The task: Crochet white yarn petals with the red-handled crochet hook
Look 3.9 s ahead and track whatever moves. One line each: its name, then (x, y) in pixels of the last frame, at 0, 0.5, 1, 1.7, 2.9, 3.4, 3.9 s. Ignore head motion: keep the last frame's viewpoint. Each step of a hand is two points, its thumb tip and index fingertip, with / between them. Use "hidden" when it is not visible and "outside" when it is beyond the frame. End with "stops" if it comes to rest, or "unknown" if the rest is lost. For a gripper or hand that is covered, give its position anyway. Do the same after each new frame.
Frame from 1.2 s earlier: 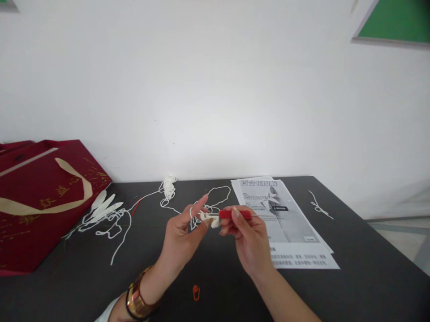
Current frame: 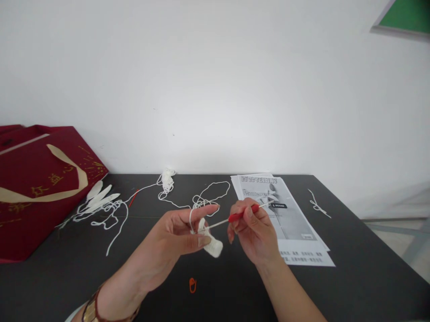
red-handled crochet hook: (243, 214) (252, 219) (255, 230) (237, 249) (229, 237) (228, 231) (237, 236)
white crochet petal with trailing yarn: (211, 241) (211, 244) (211, 240) (208, 213) (216, 203) (210, 199) (211, 203)
left hand: (212, 237)/(216, 208) (212, 240)/(218, 210) (212, 235)/(215, 225) (206, 211)/(198, 191) (194, 221)/(189, 228) (198, 202)/(196, 214) (208, 198)/(216, 207)
right hand: (246, 207)/(240, 215) (253, 214)/(246, 220) (249, 229)/(240, 229) (225, 244)/(216, 235) (221, 239)/(215, 232) (221, 235)/(217, 227) (233, 232)/(224, 224)

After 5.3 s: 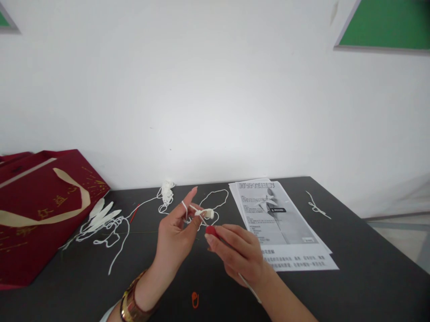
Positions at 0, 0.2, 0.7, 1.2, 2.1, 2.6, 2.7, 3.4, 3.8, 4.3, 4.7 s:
red-handled crochet hook: (219, 238) (217, 239) (221, 238) (225, 243) (248, 224) (241, 215) (237, 213) (232, 215) (230, 212) (223, 217) (229, 213)
white crochet petal with trailing yarn: (206, 214) (207, 211) (212, 218) (210, 214) (211, 247) (216, 238) (217, 230) (210, 224) (211, 218) stops
left hand: (205, 213)/(198, 190) (203, 212)/(195, 191) (207, 218)/(196, 192) (205, 214)/(198, 194) (207, 245)/(215, 209) (212, 238)/(212, 211) (211, 231)/(209, 207) (208, 222)/(213, 205) (207, 216)/(197, 193) (203, 220)/(193, 200) (206, 217)/(195, 190)
right hand: (219, 248)/(207, 239) (215, 249)/(205, 241) (221, 245)/(207, 237) (222, 244)/(211, 235) (245, 221)/(238, 227) (242, 205)/(236, 213) (237, 205)/(232, 211) (231, 207)/(226, 212) (230, 206)/(225, 210) (224, 210)/(222, 213) (230, 207)/(224, 210)

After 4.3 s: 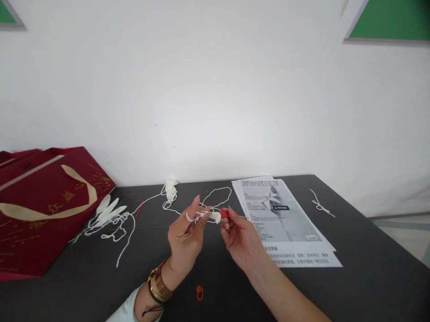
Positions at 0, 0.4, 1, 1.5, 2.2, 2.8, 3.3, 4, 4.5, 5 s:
red-handled crochet hook: (226, 214) (233, 210) (226, 232) (233, 219) (230, 214) (227, 230) (235, 219) (241, 226) (242, 226) (242, 219)
white crochet petal with trailing yarn: (214, 216) (215, 215) (212, 212) (212, 218) (211, 210) (211, 213) (206, 217) (204, 231) (203, 241) (206, 246)
left hand: (207, 216)/(197, 196) (210, 213)/(200, 187) (207, 211)/(202, 191) (210, 217)/(213, 195) (210, 210)/(198, 190) (207, 217)/(207, 194) (201, 220)/(203, 199) (196, 233)/(208, 209) (195, 243)/(210, 217) (200, 244)/(212, 221)
right hand: (228, 206)/(225, 210) (234, 204)/(228, 206) (226, 236)/(217, 228) (228, 218)/(222, 216) (227, 211)/(223, 208) (223, 231)/(214, 224) (232, 219)/(227, 215) (238, 227)/(233, 226) (240, 228)/(235, 227) (241, 214)/(235, 217)

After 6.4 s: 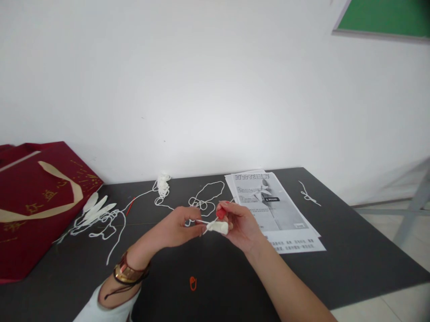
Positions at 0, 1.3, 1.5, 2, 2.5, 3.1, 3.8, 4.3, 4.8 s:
red-handled crochet hook: (222, 213) (220, 209) (219, 208) (224, 205) (216, 220) (223, 216) (232, 214) (231, 207) (223, 205)
white crochet petal with trailing yarn: (218, 227) (210, 217) (211, 220) (210, 213) (207, 208) (198, 213) (190, 225) (196, 231) (206, 217)
left hand: (207, 227)/(206, 234) (206, 226)/(217, 197) (202, 221)/(213, 193) (207, 210)/(195, 183) (203, 206)/(186, 180) (193, 209)/(193, 178) (186, 216)/(191, 181) (192, 222)/(196, 185) (205, 215)/(200, 182)
right hand: (221, 203)/(220, 209) (221, 200)/(218, 206) (222, 199)/(218, 205) (224, 198)/(218, 202) (216, 223)/(206, 212) (223, 216)/(217, 212) (232, 213)/(225, 212) (232, 200)/(226, 205) (224, 198)/(218, 200)

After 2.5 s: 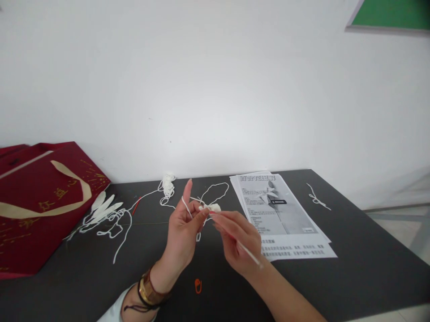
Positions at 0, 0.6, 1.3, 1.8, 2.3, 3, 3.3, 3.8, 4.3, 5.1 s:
red-handled crochet hook: (222, 223) (230, 219) (239, 217) (238, 210) (229, 207) (228, 206) (223, 210) (218, 203) (203, 189) (211, 195)
white crochet petal with trailing yarn: (212, 209) (204, 215) (196, 227) (202, 233) (212, 219) (212, 218) (215, 225) (213, 218) (201, 206) (208, 212)
left hand: (209, 208)/(191, 181) (199, 211)/(198, 179) (192, 218)/(196, 182) (198, 224)/(202, 187) (211, 217)/(206, 184) (212, 213)/(207, 185) (215, 220)/(212, 188) (209, 210)/(204, 184) (197, 201)/(186, 176) (200, 205)/(193, 179)
right hand: (221, 225)/(212, 215) (229, 218)/(224, 214) (239, 216)/(231, 214) (238, 203)/(232, 207) (230, 200)/(223, 202) (228, 201)/(222, 204) (221, 205)/(219, 208) (206, 223)/(211, 215) (226, 206)/(221, 203) (222, 210)/(216, 214)

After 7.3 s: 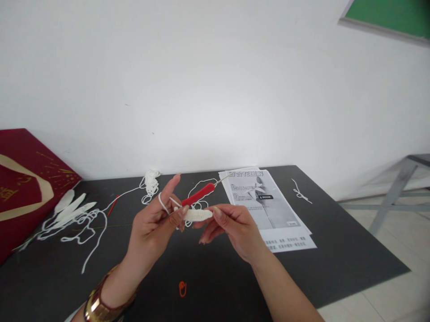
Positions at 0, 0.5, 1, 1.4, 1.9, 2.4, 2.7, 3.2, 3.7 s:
right hand: (213, 209)/(199, 217) (209, 211)/(199, 214) (207, 216)/(201, 213) (205, 221)/(202, 209) (211, 214)/(205, 208) (208, 218)/(203, 209) (209, 218)/(203, 207) stops

